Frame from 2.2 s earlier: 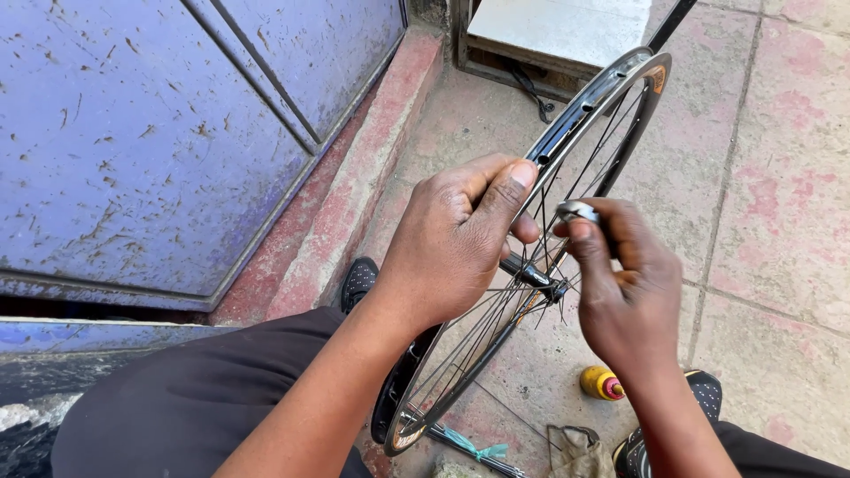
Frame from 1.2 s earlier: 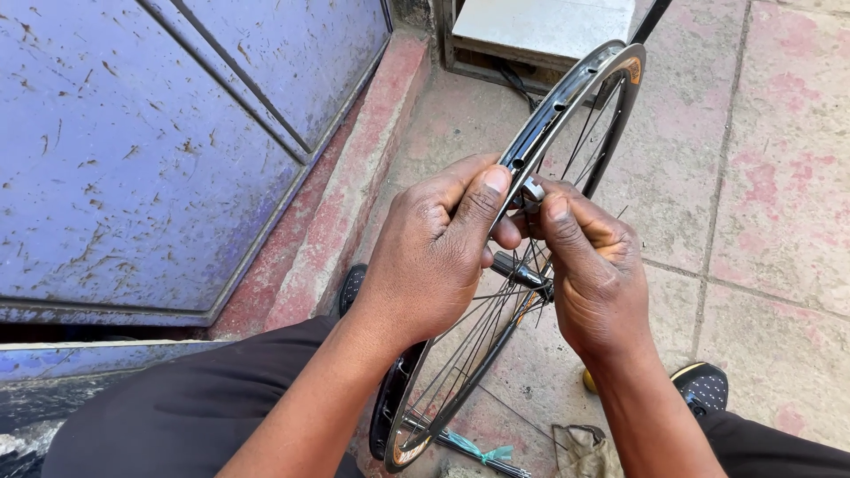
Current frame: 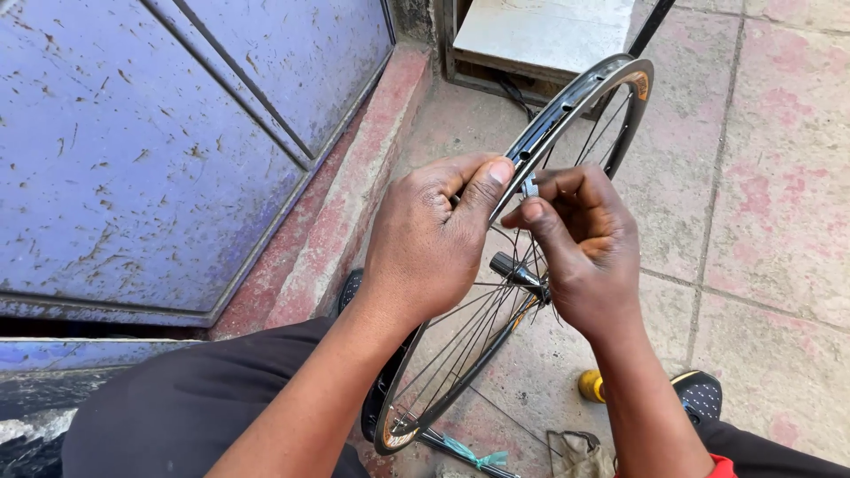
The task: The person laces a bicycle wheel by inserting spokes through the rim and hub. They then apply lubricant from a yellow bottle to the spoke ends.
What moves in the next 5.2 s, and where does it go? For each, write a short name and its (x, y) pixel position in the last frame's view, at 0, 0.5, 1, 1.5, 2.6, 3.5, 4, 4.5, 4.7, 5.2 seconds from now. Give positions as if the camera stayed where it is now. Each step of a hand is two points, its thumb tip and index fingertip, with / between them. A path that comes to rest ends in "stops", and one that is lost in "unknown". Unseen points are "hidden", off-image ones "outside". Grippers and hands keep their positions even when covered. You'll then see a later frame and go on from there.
black bicycle wheel with spokes: (511, 259) (498, 252) (500, 245) (498, 243) (497, 248) (502, 253) (520, 246) stops
round silver spoke wrench: (530, 187) (477, 242) (459, 261) (456, 259) (456, 263) hidden hidden outside stops
left hand: (496, 169)/(506, 177) (481, 152)/(490, 192) (479, 147)/(490, 190) (477, 144)/(493, 179) (481, 143)/(496, 170) (546, 160)/(505, 193) (507, 177)/(501, 108) (523, 168)/(508, 91) (525, 168)/(511, 96) (541, 173)/(512, 102)
right hand: (520, 210)/(537, 205) (492, 259)/(492, 254) (465, 271)/(454, 264) (462, 272)/(455, 261) (444, 303)/(458, 290) (484, 275)/(515, 287) (554, 364)/(550, 365) (543, 316)/(544, 324) (572, 279)/(562, 299) (537, 271)/(529, 280)

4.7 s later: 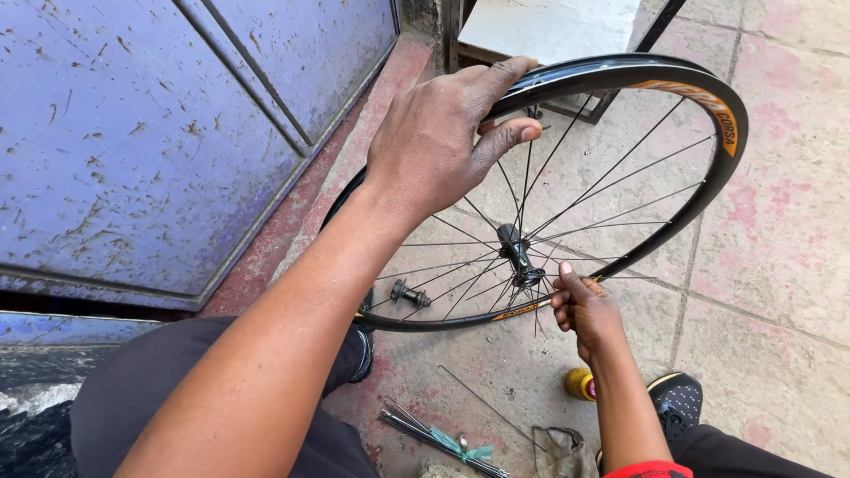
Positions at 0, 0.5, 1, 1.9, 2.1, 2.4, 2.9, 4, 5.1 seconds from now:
left hand: (540, 129)/(531, 58) (558, 132)/(532, 62) (584, 174)/(542, 153) (569, 178)/(543, 172) (572, 177)/(545, 171) (569, 174)/(540, 168) (567, 172)/(541, 166) (578, 156)/(553, 151) (605, 159)/(551, 159)
right hand: (569, 264)/(558, 284) (540, 248)/(530, 257) (517, 254)/(511, 258) (548, 285)/(539, 278) (530, 297)/(520, 282) (527, 295)/(531, 293) (525, 296)/(522, 275) (545, 253)/(548, 241) (584, 230)/(587, 235)

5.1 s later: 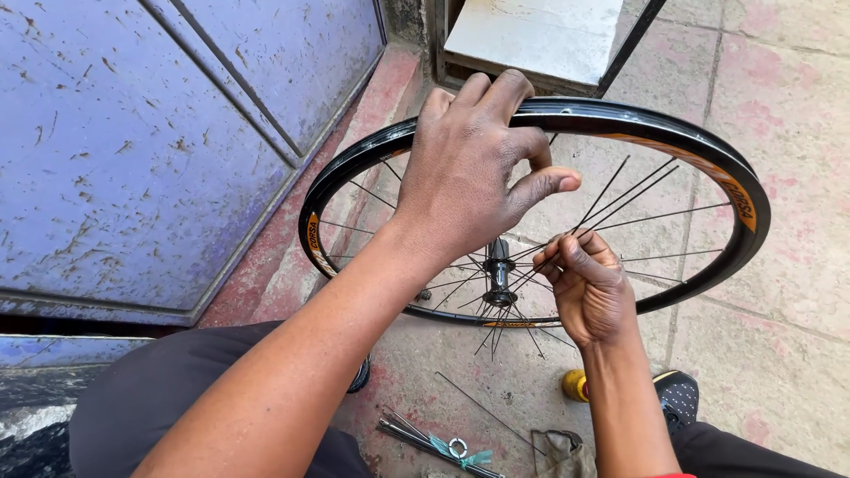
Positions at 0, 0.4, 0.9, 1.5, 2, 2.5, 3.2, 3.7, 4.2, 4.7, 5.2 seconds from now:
black bicycle wheel with spokes: (529, 220) (527, 223) (527, 220) (506, 222) (504, 236) (506, 219) (522, 224) (505, 239) (508, 240) (519, 242) (522, 241)
yellow lubricant bottle with red cap: (575, 385) (575, 385) (575, 385) (575, 385) (575, 385) (580, 385) (564, 371) (627, 303) (640, 283) (635, 277) (632, 272)
left hand: (584, 176)/(532, 176) (575, 173)/(524, 178) (584, 187)/(548, 172) (555, 214)/(535, 184) (543, 235)/(569, 226) (516, 203)/(539, 193) (529, 207)/(555, 204) (540, 230)/(566, 226) (537, 229)/(556, 225) (557, 256)/(565, 248) (552, 256)/(578, 257)
right hand: (570, 241)/(573, 246) (575, 240)/(572, 245) (556, 240)/(560, 246) (534, 246)/(537, 240) (533, 296)/(534, 273) (577, 406)/(605, 370) (570, 385)/(577, 355) (651, 329)/(658, 280) (602, 339)/(604, 243) (602, 328)/(618, 244) (600, 328)/(607, 241)

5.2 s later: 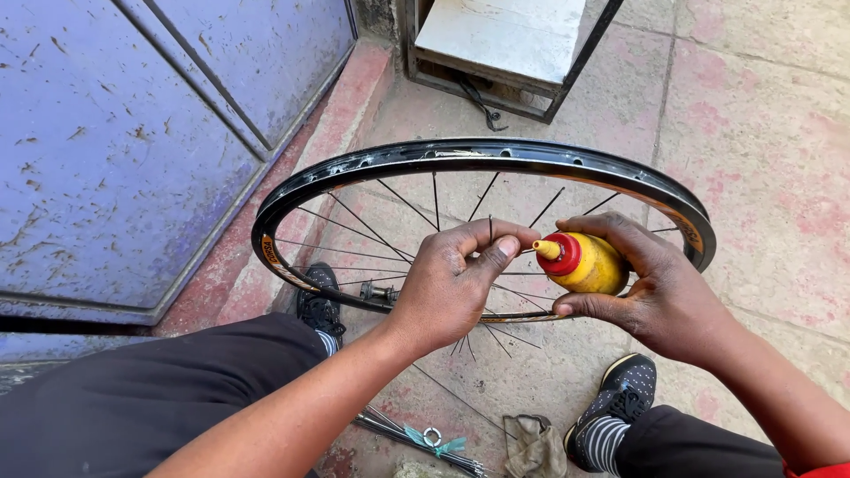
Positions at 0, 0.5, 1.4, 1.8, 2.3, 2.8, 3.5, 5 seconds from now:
yellow lubricant bottle with red cap: (584, 262) (579, 263) (560, 267) (606, 254) (635, 228) (667, 209) (660, 218) hidden
left hand: (510, 247)/(535, 248) (523, 263)/(524, 249) (532, 267)/(514, 251) (519, 242)/(522, 238) (507, 226)/(517, 226) (509, 212)/(526, 199) (521, 196)/(528, 199) (523, 200)/(535, 193)
right hand: (557, 316)/(564, 233) (552, 315)/(567, 237) (535, 317)/(548, 240) (571, 296)/(605, 218) (594, 275)/(667, 183) (620, 255)/(673, 163) (617, 257)/(663, 167) unknown

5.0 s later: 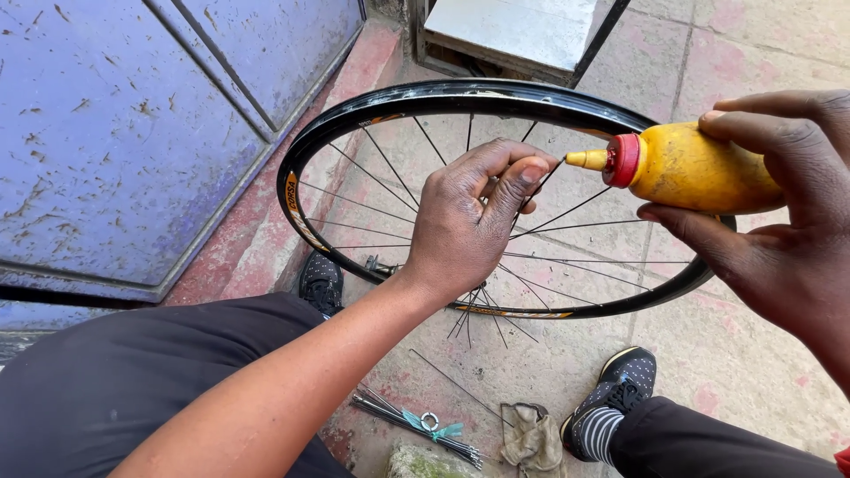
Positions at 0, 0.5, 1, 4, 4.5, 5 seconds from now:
yellow lubricant bottle with red cap: hidden hidden (705, 163) hidden hidden (725, 151)
left hand: (546, 173)/(556, 168) (551, 184)/(556, 175) (551, 183)/(552, 173) (554, 187)/(552, 175) stops

